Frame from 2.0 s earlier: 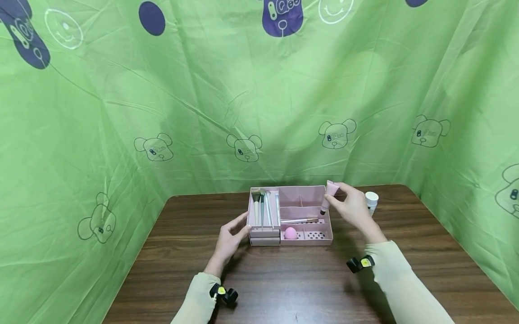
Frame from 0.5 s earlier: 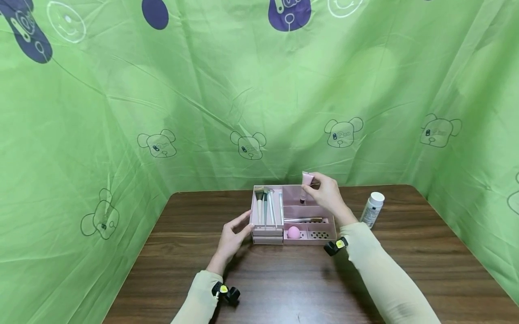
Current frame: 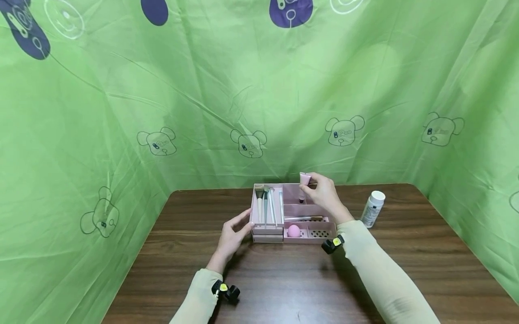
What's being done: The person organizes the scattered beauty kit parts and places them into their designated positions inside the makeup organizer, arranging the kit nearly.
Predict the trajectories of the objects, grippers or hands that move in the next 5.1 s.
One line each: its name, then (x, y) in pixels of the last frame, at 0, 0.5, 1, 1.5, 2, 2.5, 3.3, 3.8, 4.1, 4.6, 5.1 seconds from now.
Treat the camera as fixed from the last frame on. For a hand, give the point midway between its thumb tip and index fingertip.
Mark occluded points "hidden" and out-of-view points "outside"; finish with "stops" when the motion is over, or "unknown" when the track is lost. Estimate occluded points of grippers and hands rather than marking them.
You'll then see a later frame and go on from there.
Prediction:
right hand: (302, 183) (302, 188) (303, 189) (304, 190) (304, 188) (309, 187) (322, 183) (331, 182) (336, 181) (346, 181) (355, 181)

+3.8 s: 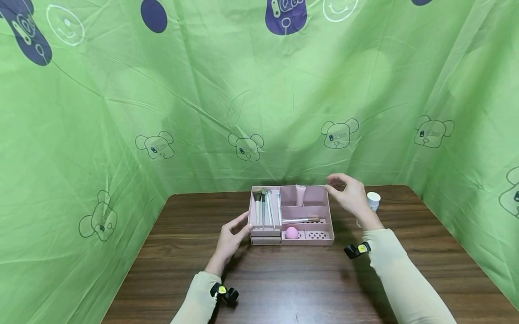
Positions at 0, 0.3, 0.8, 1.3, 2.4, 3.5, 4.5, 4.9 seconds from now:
right hand: (327, 183) (332, 182) (342, 182) (350, 182) (367, 186) (372, 195) (371, 200) (369, 196)

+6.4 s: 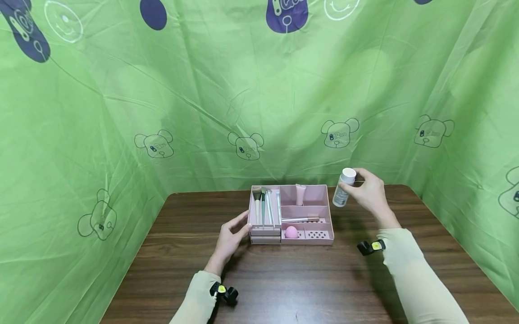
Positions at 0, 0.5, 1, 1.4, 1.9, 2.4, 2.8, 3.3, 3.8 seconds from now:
white bottle: (344, 187) (336, 186) (330, 184) (327, 185) (324, 187) (324, 188) (323, 190) (317, 193) (319, 194)
right hand: (346, 178) (338, 176) (332, 175) (329, 175) (326, 178) (326, 179) (325, 182) (323, 187) (323, 188)

